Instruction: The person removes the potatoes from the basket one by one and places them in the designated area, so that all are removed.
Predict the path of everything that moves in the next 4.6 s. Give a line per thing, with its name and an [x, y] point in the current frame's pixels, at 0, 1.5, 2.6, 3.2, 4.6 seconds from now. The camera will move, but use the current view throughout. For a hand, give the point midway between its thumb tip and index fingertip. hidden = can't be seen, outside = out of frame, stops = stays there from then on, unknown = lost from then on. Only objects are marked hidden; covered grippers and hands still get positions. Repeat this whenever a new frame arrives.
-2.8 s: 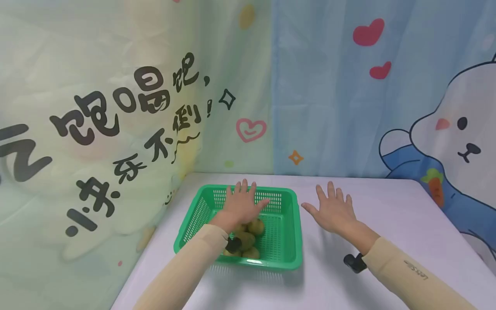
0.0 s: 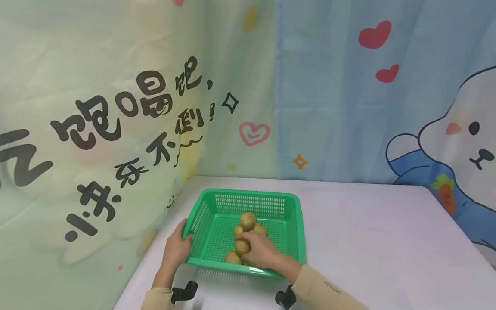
brownish oval potato: [243, 246] [314, 222] [318, 229] [315, 227] hidden
right hand: [246, 245] [315, 217] [320, 225] [317, 221] [308, 207]

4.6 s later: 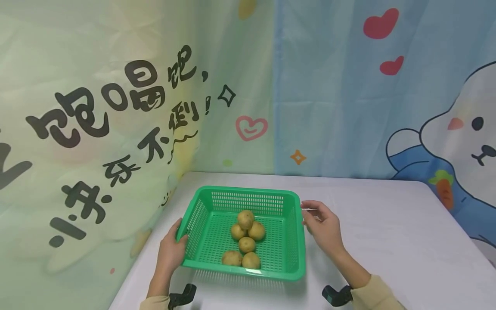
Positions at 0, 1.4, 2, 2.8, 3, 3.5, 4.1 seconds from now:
small yellow potato: [246, 219] [246, 219] [246, 219] [246, 220] [246, 220] [248, 216] [259, 203]
right hand: [308, 205] [262, 200] [250, 211] [248, 218] [248, 218] [251, 213] [262, 202]

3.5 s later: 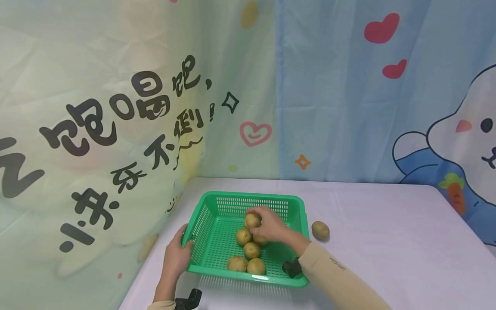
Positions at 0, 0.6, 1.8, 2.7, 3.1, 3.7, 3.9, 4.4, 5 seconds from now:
small yellow potato: [253, 221] [264, 209] [323, 225] [348, 237] [344, 234] stops
right hand: [255, 219] [266, 208] [324, 221] [347, 234] [345, 231] [345, 229] [347, 227] [316, 223] [284, 228]

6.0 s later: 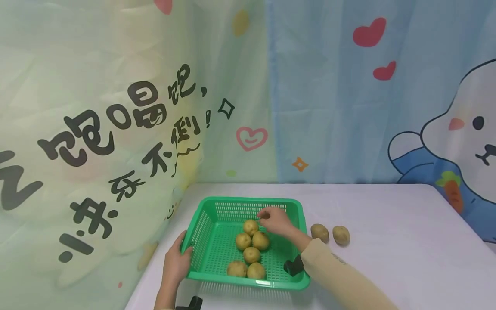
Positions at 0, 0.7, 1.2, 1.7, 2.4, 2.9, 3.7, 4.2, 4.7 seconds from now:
large yellow potato: [260, 240] [260, 240] [260, 241] [261, 242] [253, 234] [267, 230] [315, 229] [339, 245] [360, 252]
right hand: [265, 217] [263, 231] [261, 239] [263, 240] [256, 232] [269, 229] [315, 228] [339, 242] [358, 249]

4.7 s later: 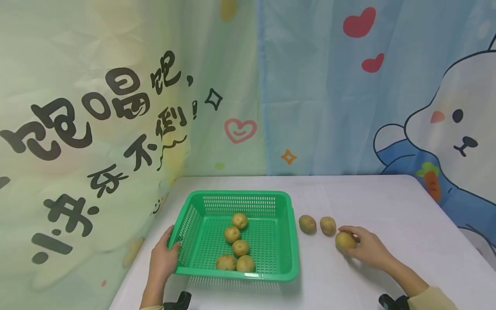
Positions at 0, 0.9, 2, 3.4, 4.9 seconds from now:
large yellow potato: [346, 241] [350, 227] stops
right hand: [344, 238] [349, 222] [363, 219] [262, 253] [256, 206]

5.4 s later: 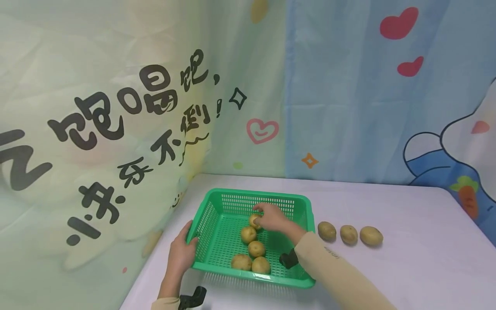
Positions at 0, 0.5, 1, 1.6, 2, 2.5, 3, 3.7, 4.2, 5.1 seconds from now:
yellow oval potato: [256, 221] [256, 223] [262, 229] [264, 224] [270, 226] [298, 228] [330, 238] [330, 256] [329, 253] [327, 252]
right hand: [260, 213] [260, 221] [265, 229] [267, 226] [270, 226] [296, 224] [329, 232] [330, 248] stops

